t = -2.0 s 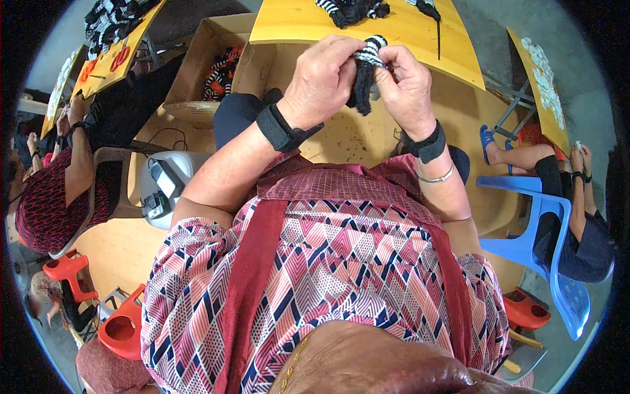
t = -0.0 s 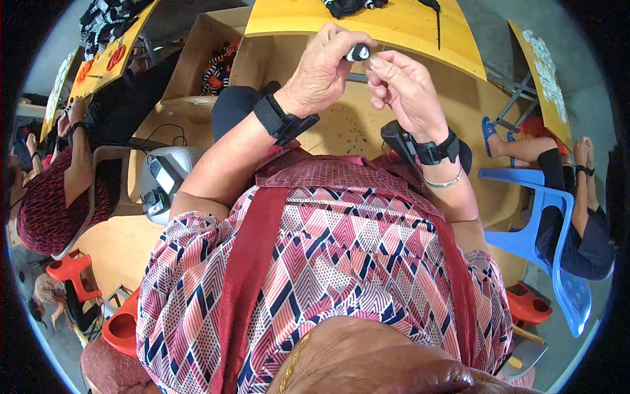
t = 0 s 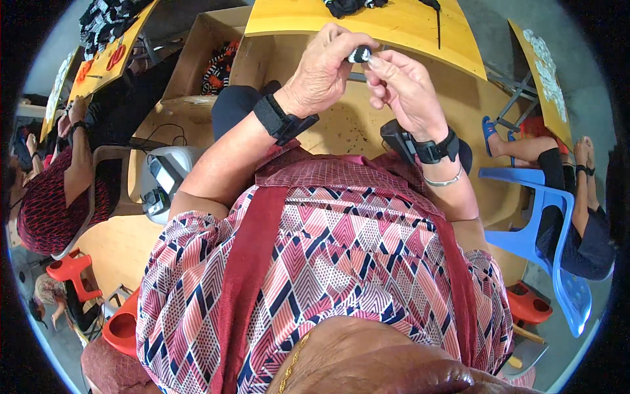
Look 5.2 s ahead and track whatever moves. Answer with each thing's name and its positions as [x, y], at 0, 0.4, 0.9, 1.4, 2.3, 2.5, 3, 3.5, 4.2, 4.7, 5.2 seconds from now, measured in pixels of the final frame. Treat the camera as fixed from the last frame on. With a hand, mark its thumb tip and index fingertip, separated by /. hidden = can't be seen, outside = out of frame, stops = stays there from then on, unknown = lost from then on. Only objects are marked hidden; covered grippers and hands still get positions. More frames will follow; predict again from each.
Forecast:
black-and-white striped knit tube with black tuft: [359, 54] [362, 64] [366, 45] [365, 49] [371, 49] [382, 52] [346, 37] [366, 37] [360, 46] [366, 56] [360, 80]
left hand: [361, 58]/[375, 46] [364, 64]/[380, 45] [344, 54]/[340, 49] [347, 53]/[343, 46] [348, 56]/[347, 63] [347, 55]/[350, 61] [352, 65]/[351, 58] [358, 39]/[356, 50] [348, 45]/[357, 47] [335, 59]/[342, 52] [358, 60]/[363, 67]
right hand: [375, 61]/[370, 66] [375, 63]/[367, 63] [361, 59]/[362, 57] [360, 68]/[363, 68] [363, 63]/[363, 66] [362, 71]/[367, 73] [365, 70]/[371, 66] [366, 45]/[370, 50] [394, 36]/[395, 28] [394, 45]/[399, 45] [399, 75]/[400, 82]

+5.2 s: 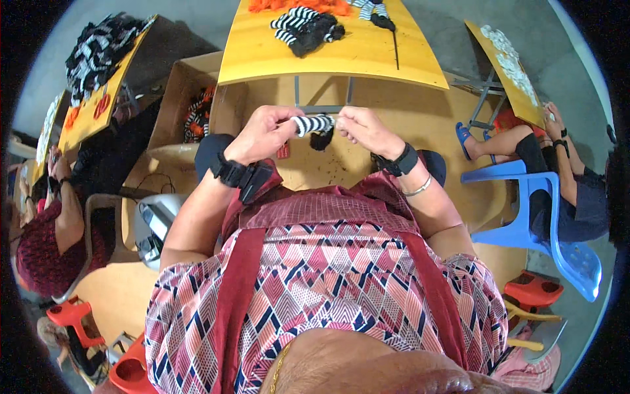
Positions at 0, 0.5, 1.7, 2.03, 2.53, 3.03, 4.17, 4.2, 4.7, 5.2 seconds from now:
black-and-white striped knit tube with black tuft: [317, 125] [273, 43] [281, 36] [281, 36] [281, 36] [285, 39] [338, 44] stops
black-and-white striped knit tube with black tuft: [380, 14] [380, 14] [380, 14] [380, 14] [380, 14] outside [396, 12] [395, 11] [303, 89] [308, 116]
thin black-handled brush: [396, 46] [396, 46] [390, 57] [379, 59] [366, 43] [372, 47] stops
pile of black-and-white striped knit pieces: [308, 30] [308, 30] [308, 30] [308, 30] [308, 30] [306, 26] [332, 24] [332, 24] [332, 24] hidden
left hand: [298, 121]/[304, 125] [271, 49]/[264, 49] [291, 35]/[286, 30] [284, 32]/[279, 29] [280, 34]/[274, 32] [288, 16]/[285, 9] [327, 30]/[330, 35] [327, 33]/[330, 38] [296, 70]/[311, 72] [319, 122]/[326, 126]
right hand: [338, 123]/[341, 129] [410, 48]/[417, 53] [413, 58]/[411, 55] [398, 58]/[396, 54] [382, 40]/[380, 37] outside [400, 7]/[397, 4] [399, 8]/[396, 4] [331, 115]/[320, 107] [330, 110]/[326, 96]

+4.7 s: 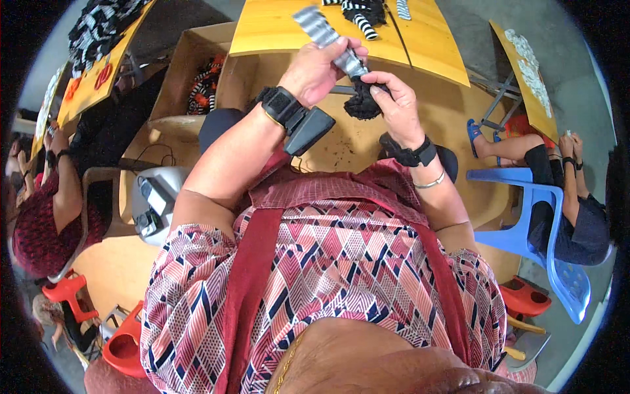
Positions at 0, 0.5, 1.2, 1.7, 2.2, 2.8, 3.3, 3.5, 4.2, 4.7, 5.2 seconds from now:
black-and-white striped knit tube with black tuft: [346, 61] [351, 83] [350, 88] [348, 100] [355, 85] [349, 110] [348, 112] [349, 108] [351, 87] [349, 101] [353, 88]
left hand: [344, 39]/[358, 44] [363, 98]/[368, 104] [356, 88]/[356, 83] [356, 89]/[355, 84] [356, 94]/[357, 88] [354, 94]/[354, 91] [354, 98]/[354, 93] [354, 95]/[353, 91] [351, 82]/[352, 77] [355, 84]/[353, 81] [349, 77]/[345, 70]
right hand: [371, 93]/[362, 82] [380, 88]/[377, 72] [376, 84]/[375, 72] [375, 87]/[373, 76] [368, 86]/[367, 77] [373, 90]/[371, 85] [369, 96]/[371, 90] [372, 93]/[373, 89] [369, 80]/[369, 74] [367, 82]/[367, 77] [374, 77]/[374, 74]

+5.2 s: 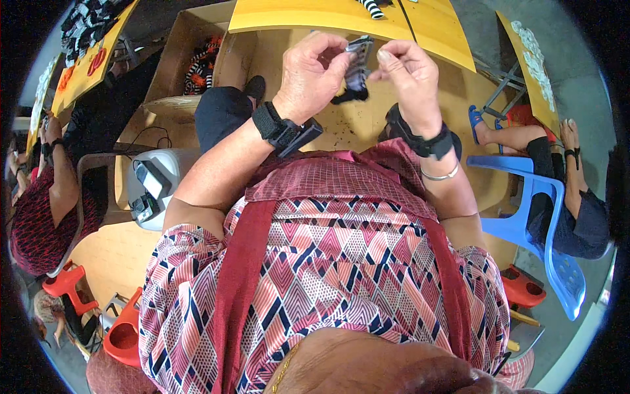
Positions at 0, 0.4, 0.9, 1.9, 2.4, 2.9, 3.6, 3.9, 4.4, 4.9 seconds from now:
black-and-white striped knit tube with black tuft: [355, 69] [356, 68] [351, 80] [340, 103] [347, 120] [345, 118] [359, 105] [349, 116] [359, 99] [357, 107]
left hand: [351, 54]/[348, 46] [352, 73]/[353, 63] [343, 74]/[338, 74] [344, 77]/[346, 83] [359, 95]/[367, 79] [362, 97]/[360, 91] [350, 92]/[351, 63] [353, 91]/[352, 57] [362, 92]/[373, 65] [346, 98]/[355, 76]
right hand: [381, 55]/[381, 51] [366, 66]/[361, 70] [359, 79]/[356, 81] [358, 99]/[352, 91] [363, 96]/[364, 88] [359, 95]/[361, 88] [381, 75]/[372, 78] [358, 101]/[351, 86] [369, 75]/[370, 66] [366, 91]/[360, 86]

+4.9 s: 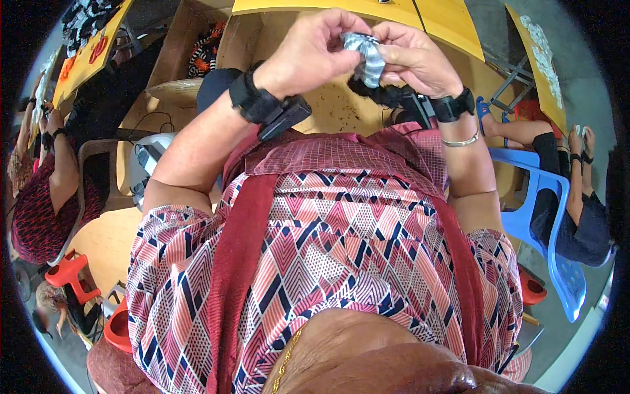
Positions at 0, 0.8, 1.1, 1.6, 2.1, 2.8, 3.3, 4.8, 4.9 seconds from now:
black-and-white striped knit tube with black tuft: [369, 65] [379, 69] [381, 63] [365, 57] [352, 39] [372, 44] [371, 46] outside outside
left hand: [357, 55]/[366, 34] [365, 37]/[364, 30] [373, 31]/[376, 23] [356, 40]/[357, 23] [340, 16]/[344, 7] [368, 25]/[367, 21] [372, 33]/[367, 32] outside outside
right hand: [378, 48]/[371, 43] [371, 42]/[377, 37] [383, 31]/[390, 26] [374, 31]/[370, 22] [353, 36]/[356, 29] [382, 31]/[384, 17] [387, 35]/[392, 27] [406, 16]/[408, 3] [406, 14]/outside

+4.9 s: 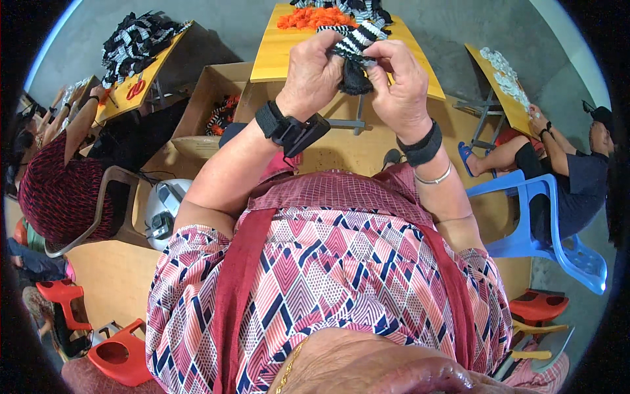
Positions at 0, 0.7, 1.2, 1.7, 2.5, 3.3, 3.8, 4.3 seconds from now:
black-and-white striped knit tube with black tuft: [354, 53] [357, 50] [359, 56] [300, 54] [346, 55] [338, 67] [338, 75] [336, 84]
left hand: [344, 52]/[345, 47] [348, 58]/[346, 59] [347, 81]/[346, 77] [303, 45]/[308, 54] [337, 56]/[335, 68] [335, 82]/[329, 74] [331, 79]/[325, 74] [322, 93]/[318, 96]
right hand: [371, 64]/[372, 51] [369, 67]/[368, 52] [366, 58]/[373, 52] [320, 98]/[316, 88] [353, 64]/[358, 56] [348, 79]/[353, 75] [345, 84]/[342, 87] [341, 103]/[342, 97]

